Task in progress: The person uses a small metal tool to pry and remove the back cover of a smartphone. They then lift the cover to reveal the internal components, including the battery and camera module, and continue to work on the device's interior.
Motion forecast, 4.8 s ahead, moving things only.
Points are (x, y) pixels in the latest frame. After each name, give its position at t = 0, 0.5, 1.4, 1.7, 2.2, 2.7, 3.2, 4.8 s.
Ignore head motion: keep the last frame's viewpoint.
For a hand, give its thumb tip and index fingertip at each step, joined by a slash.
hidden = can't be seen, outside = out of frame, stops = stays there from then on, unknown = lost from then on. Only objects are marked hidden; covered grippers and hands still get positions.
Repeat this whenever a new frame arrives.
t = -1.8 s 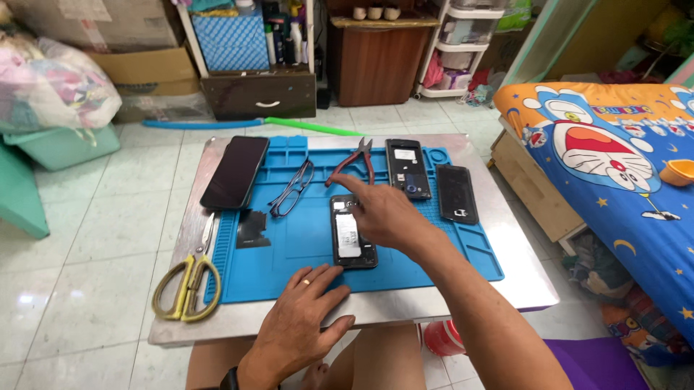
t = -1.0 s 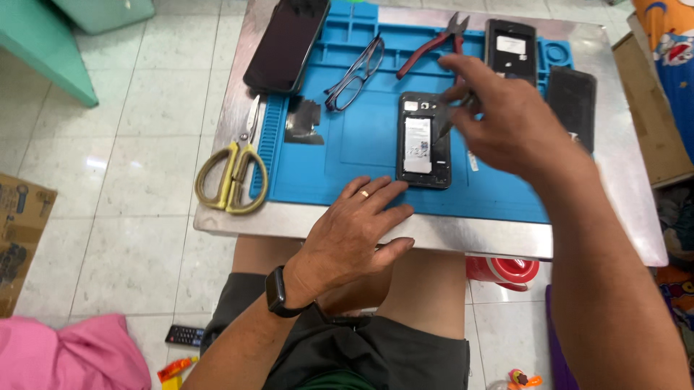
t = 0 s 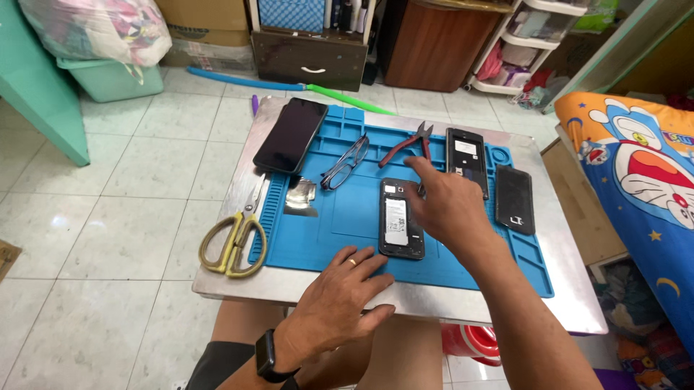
left hand: (391, 310)/(391, 282) (390, 310)/(390, 282) (391, 309)/(392, 281) (388, 311)/(391, 281) (387, 310)/(386, 282) (388, 308)/(389, 275) (390, 306)/(387, 274) (515, 357)/(510, 340)
right hand: (407, 185)/(409, 163) (412, 185)/(421, 165) (411, 193)/(406, 178) (405, 197)/(384, 162) (406, 178)/(419, 164) (413, 175)/(418, 169) (422, 200)/(405, 161) (420, 182)/(413, 153)

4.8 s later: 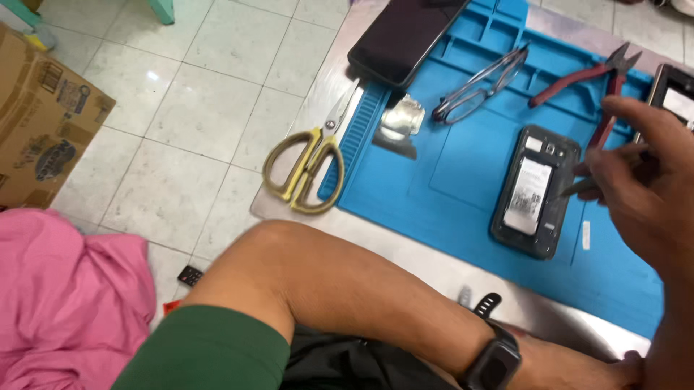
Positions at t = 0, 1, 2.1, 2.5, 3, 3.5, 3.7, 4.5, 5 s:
small metal screwdriver: (599, 181) (620, 118) (597, 107) (613, 110) (588, 126) (593, 113) (596, 108) hidden hidden
left hand: outside/(613, 383) (532, 230)/(516, 159) (541, 224)/(513, 158) (544, 227)/(518, 164) (537, 227)/(523, 157) (534, 223)/(529, 153) (534, 225)/(531, 152) (533, 224)/(522, 160) (538, 211)/(514, 178)
right hand: (595, 154)/(605, 102) (657, 85)/(651, 56) (648, 55)/(639, 20) (663, 47)/(647, 7) (638, 55)/(637, 68) (587, 94)/(596, 68) (590, 93)/(609, 59) (591, 88)/(617, 40) (531, 127)/(568, 46)

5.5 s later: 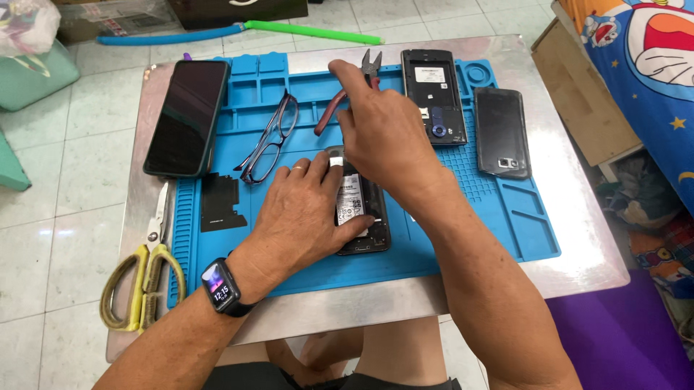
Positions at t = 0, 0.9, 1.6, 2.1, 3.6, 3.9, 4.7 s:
black phone with blue camera and empty battery bay: (434, 96) (434, 96) (434, 96) (434, 96) (439, 80) (447, 75) (325, 197)
small metal screwdriver: hidden hidden (335, 124) (358, 121) (552, 128) (597, 76) (387, 153)
left hand: (370, 220)/(337, 174) (371, 220)/(338, 175) (378, 215)/(331, 178) (381, 216)/(332, 177) (471, 105)/(432, 59) (473, 106)/(436, 57) (298, 150)/(319, 145)
right hand: (346, 110)/(335, 64) (328, 109)/(330, 73) (324, 114)/(306, 94) (344, 94)/(343, 54) (632, 47)/(633, 19) (581, 49)/(574, 43) (357, 125)/(338, 131)

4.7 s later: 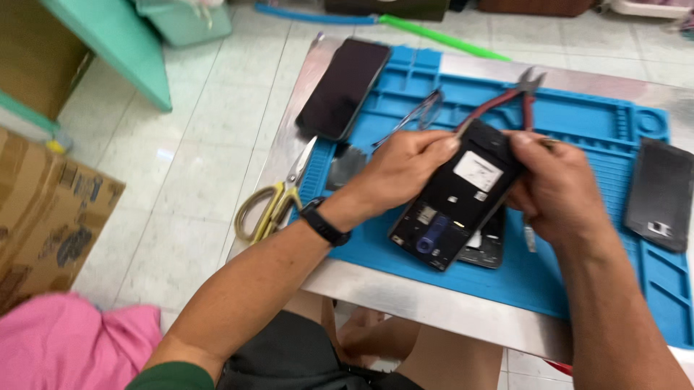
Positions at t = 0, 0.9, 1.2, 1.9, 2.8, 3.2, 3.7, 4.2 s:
black phone with blue camera and empty battery bay: (459, 195) (482, 195) (467, 192) stops
small metal screwdriver: (539, 173) (571, 189) (565, 189) (562, 190) (547, 188) stops
left hand: (457, 142)/(470, 144) (471, 151)/(489, 142) (459, 135)/(478, 135) (456, 134)/(469, 137) (451, 138)/(466, 152) stops
right hand: (520, 136)/(491, 136) (565, 153)/(534, 175) (553, 153)/(546, 198) (541, 145)/(494, 156) (523, 144)/(505, 166) (522, 143)/(493, 142) (518, 141)/(504, 155) (522, 139)/(501, 157)

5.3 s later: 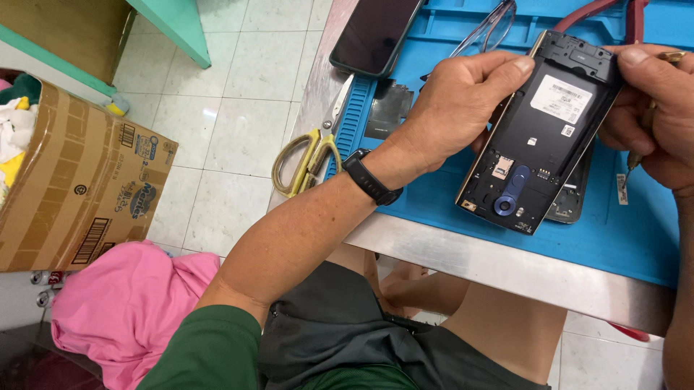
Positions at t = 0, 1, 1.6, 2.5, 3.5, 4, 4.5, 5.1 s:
black phone with blue camera and empty battery bay: (539, 132) (535, 134) (524, 130) (530, 134) (597, 103) (636, 63) (646, 54) (638, 60)
small metal screwdriver: (648, 117) (636, 159) (637, 159) (635, 128) outside outside outside outside
left hand: (523, 66)/(542, 71) (532, 69)/(537, 93) (528, 71)/(536, 92) (524, 69)/(537, 82) (577, 127)/(585, 97) (559, 130)/(580, 114) (556, 121)/(575, 114) (551, 127)/(578, 108)
right hand: (621, 54)/(578, 69) (613, 56)/(623, 107) (618, 65)/(634, 105) (611, 58)/(574, 66) outside/(676, 40) outside outside outside

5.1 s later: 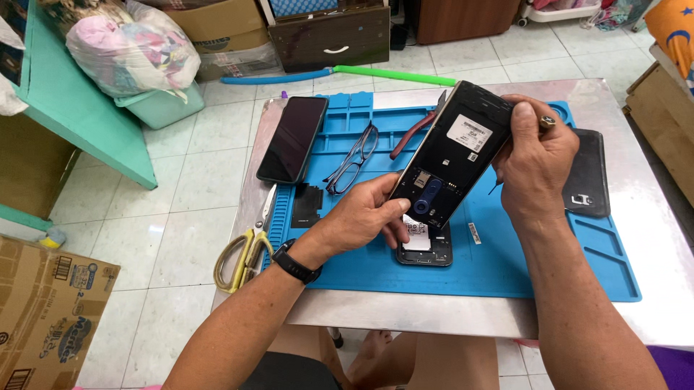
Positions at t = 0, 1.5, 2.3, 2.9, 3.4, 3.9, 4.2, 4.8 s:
black phone with blue camera and empty battery bay: (453, 154) (450, 151) (448, 144) (514, 192) (509, 201) stops
small metal screwdriver: (518, 158) (518, 159) (642, 161) hidden hidden (478, 99) (441, 127) (417, 152)
left hand: (409, 203)/(424, 188) (407, 202)/(419, 182) (418, 185)/(423, 183) (515, 215)/(507, 208) (475, 202)/(477, 217) (387, 183)/(389, 188) (386, 194)/(392, 204) (405, 194)/(394, 190)
right hand: (522, 103)/(501, 105) (522, 102)/(498, 103) outside/(676, 96) unknown

